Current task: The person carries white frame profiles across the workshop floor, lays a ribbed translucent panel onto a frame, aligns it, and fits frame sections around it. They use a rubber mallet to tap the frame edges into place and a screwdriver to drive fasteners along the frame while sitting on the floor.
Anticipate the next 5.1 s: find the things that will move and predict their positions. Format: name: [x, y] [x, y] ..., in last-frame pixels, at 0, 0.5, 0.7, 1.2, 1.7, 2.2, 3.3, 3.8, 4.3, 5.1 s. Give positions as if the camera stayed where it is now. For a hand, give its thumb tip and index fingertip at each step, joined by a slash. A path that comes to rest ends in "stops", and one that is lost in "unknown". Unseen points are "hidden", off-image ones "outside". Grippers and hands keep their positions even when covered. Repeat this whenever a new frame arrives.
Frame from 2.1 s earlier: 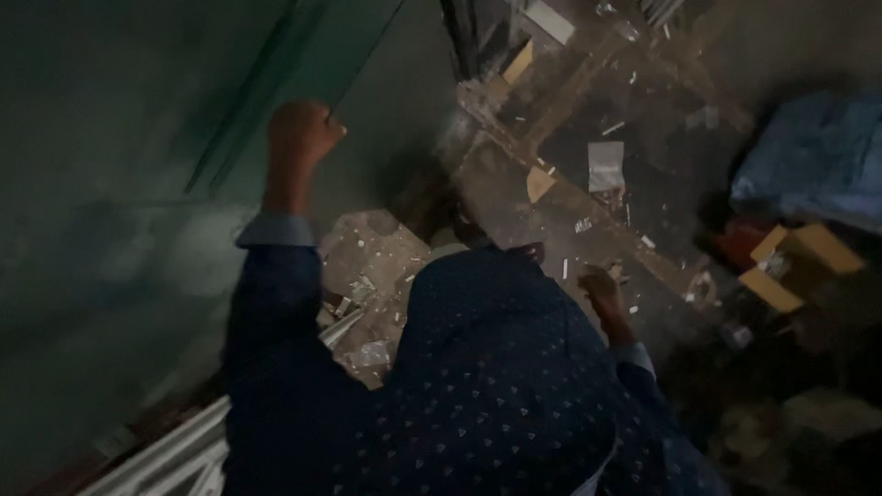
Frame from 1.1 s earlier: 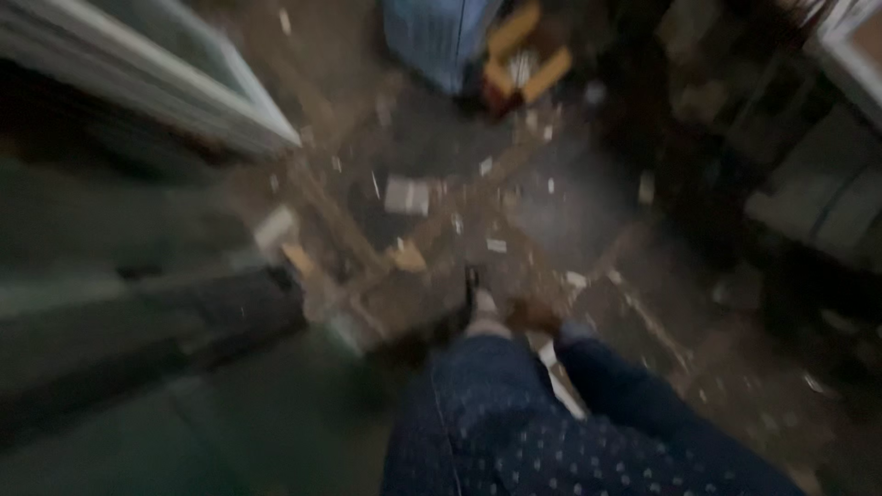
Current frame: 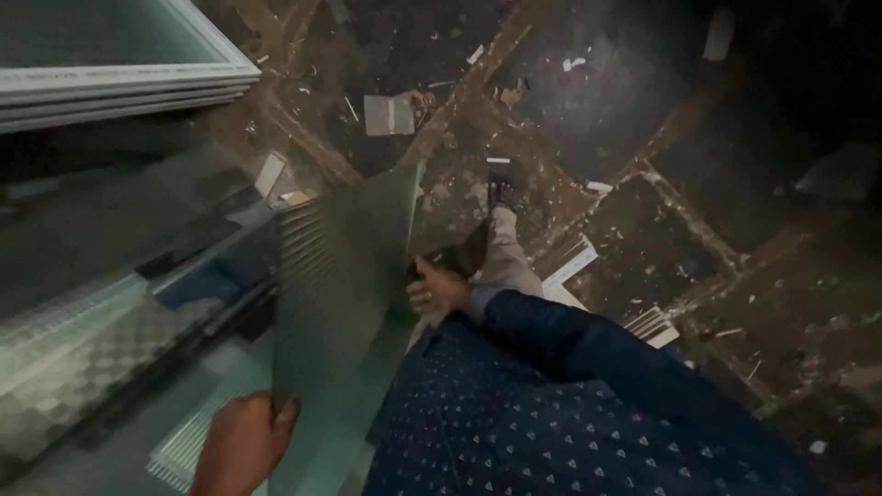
ribbed translucent glass panel: [342, 331] [389, 255] [331, 250] [374, 124] [683, 122] outside outside outside outside outside
left hand: [294, 400]/[278, 425] [227, 390]/[252, 342] [154, 360]/[183, 311] [49, 290]/[65, 266] [214, 101]/[203, 75] outside outside outside outside outside
right hand: [412, 253]/[414, 266] [442, 141]/[406, 155] [454, 87]/[398, 86] [506, 63]/outside [881, 181]/outside outside outside outside outside outside

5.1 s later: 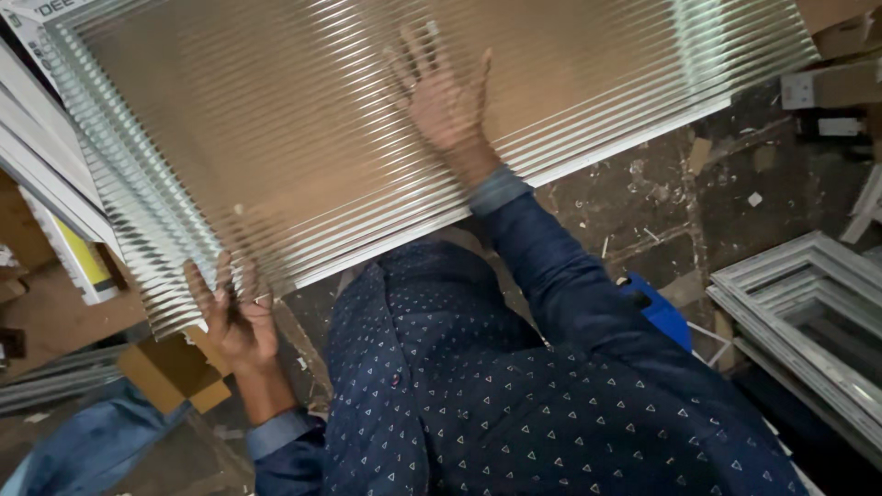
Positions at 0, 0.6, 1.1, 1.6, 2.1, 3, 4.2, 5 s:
ribbed translucent glass panel: [420, 90] [390, 115] [370, 104] [391, 59] [421, 99] [455, 103] [492, 83] [485, 94]
left hand: [222, 295]/[186, 265] [207, 279]/[170, 253] [199, 268]/[166, 239] [34, 296]/[67, 279] [30, 181]/[72, 218] outside outside outside

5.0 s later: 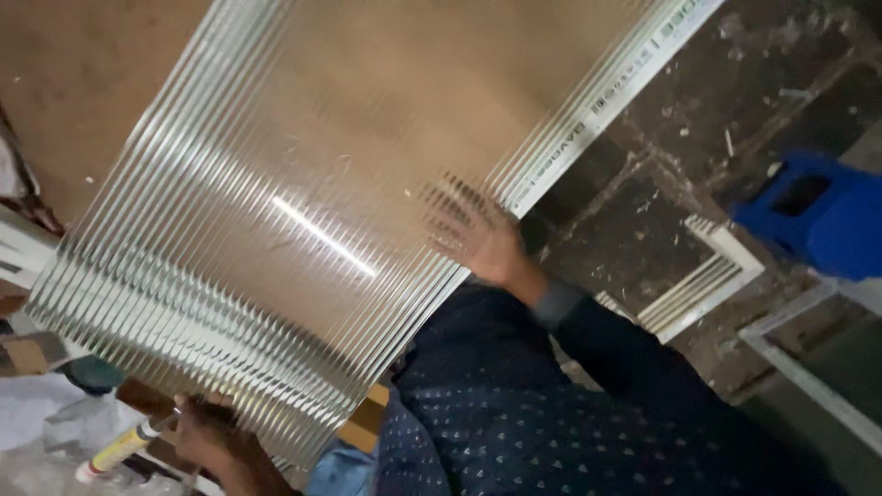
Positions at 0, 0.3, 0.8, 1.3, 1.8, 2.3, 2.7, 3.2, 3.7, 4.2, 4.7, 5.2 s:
ribbed translucent glass panel: [379, 145] [366, 127] [370, 128] [347, 127] [346, 136] [345, 149] [334, 147] [272, 254] stops
left hand: [177, 394]/[199, 397] [200, 364]/[220, 363] [208, 337]/[227, 338] [234, 316]/[241, 321] [251, 308]/[260, 316] [259, 310]/[265, 313] [252, 309]/[267, 312] [154, 376]/[160, 369] [363, 341]/[333, 317] [388, 271]/[334, 264] [400, 269]/[349, 255] [397, 275]/[343, 266]
right hand: [487, 190]/[447, 183] [495, 234]/[474, 243] [549, 233]/[532, 240] [587, 229]/[582, 223] [540, 256]/[538, 255] [526, 286]/[527, 280] [517, 296]/[524, 284] [499, 294]/[501, 286] [501, 263]/[514, 241] [476, 114]/[487, 37] [491, 103]/outside [495, 121]/[507, 16]

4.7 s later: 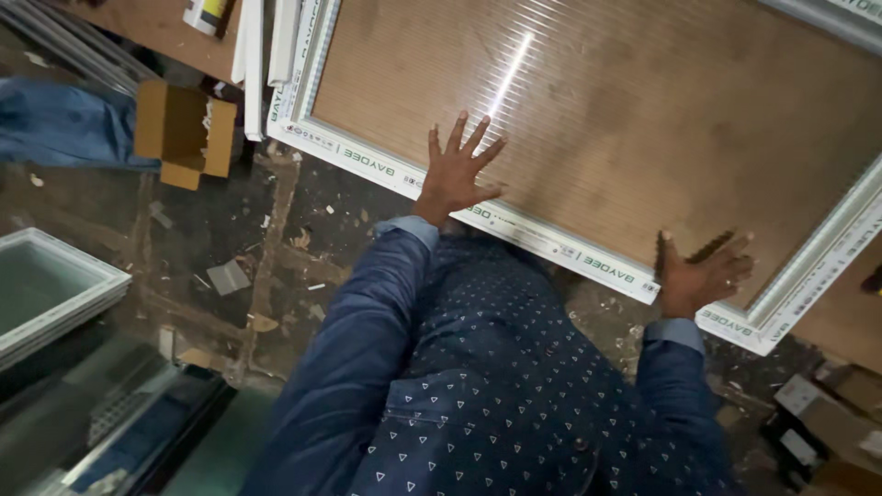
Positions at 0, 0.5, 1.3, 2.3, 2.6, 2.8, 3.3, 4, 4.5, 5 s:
small red-tipped mallet: hidden hidden hidden hidden hidden hidden outside outside [441, 162] [491, 175]
left hand: [500, 192]/[503, 138] [493, 190]/[490, 133] [485, 167]/[473, 118] [325, 120]/[288, 90] outside outside outside outside [380, 133]/[406, 124] [341, 97]/[321, 60]
right hand: [663, 234]/[756, 237] [651, 242]/[740, 234] [657, 222]/[728, 215] [494, 184]/[513, 147] [480, 184]/[504, 158] [486, 212]/[519, 192] [486, 205]/[520, 186] [509, 184]/[536, 156] [450, 188]/[463, 163] [475, 222]/[487, 211]

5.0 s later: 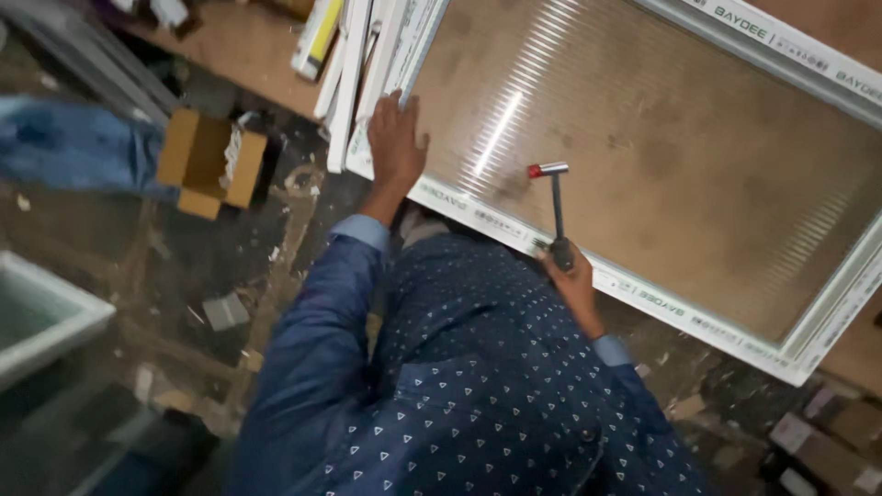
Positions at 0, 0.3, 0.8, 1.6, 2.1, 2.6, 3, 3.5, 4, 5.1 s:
small red-tipped mallet: [558, 214] [567, 226] [556, 278] [545, 292] [631, 391] [688, 432] [739, 431] [776, 415] [853, 399] [860, 388]
white glazing bead strip: hidden hidden outside outside [643, 250] [639, 288] [711, 303] [738, 246] [715, 253] [719, 255]
left hand: [428, 132]/[416, 98] [395, 99]/[389, 62] [364, 10]/outside outside [589, 216]/[595, 196] [636, 252]/[660, 254] [707, 326]/[707, 279] [728, 273]/[723, 246] [727, 251]/[718, 251] [728, 254]/[723, 253]
right hand: [541, 257]/[551, 247] [535, 260]/[544, 261] [514, 300]/[520, 307] [511, 302]/[525, 305] [575, 389]/[577, 392] [625, 422]/[633, 421] [665, 392]/[677, 398] [724, 412]/[734, 412] [805, 419]/[808, 423] [811, 411]/[820, 408]

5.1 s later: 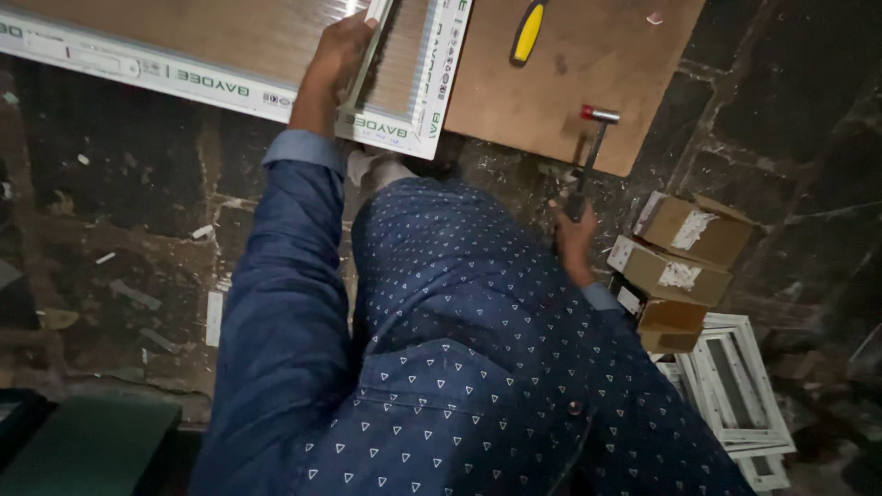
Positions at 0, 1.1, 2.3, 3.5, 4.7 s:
small red-tipped mallet: [590, 160] [590, 176] [595, 187] [594, 145] outside
white glazing bead strip: [375, 21] [406, 28] hidden outside outside
left hand: [376, 13]/[386, 20] [409, 32]/[400, 8] unknown
right hand: [550, 198]/[562, 194] [549, 209]/[560, 208] [553, 221]/[564, 216] [554, 191]/[569, 187] outside

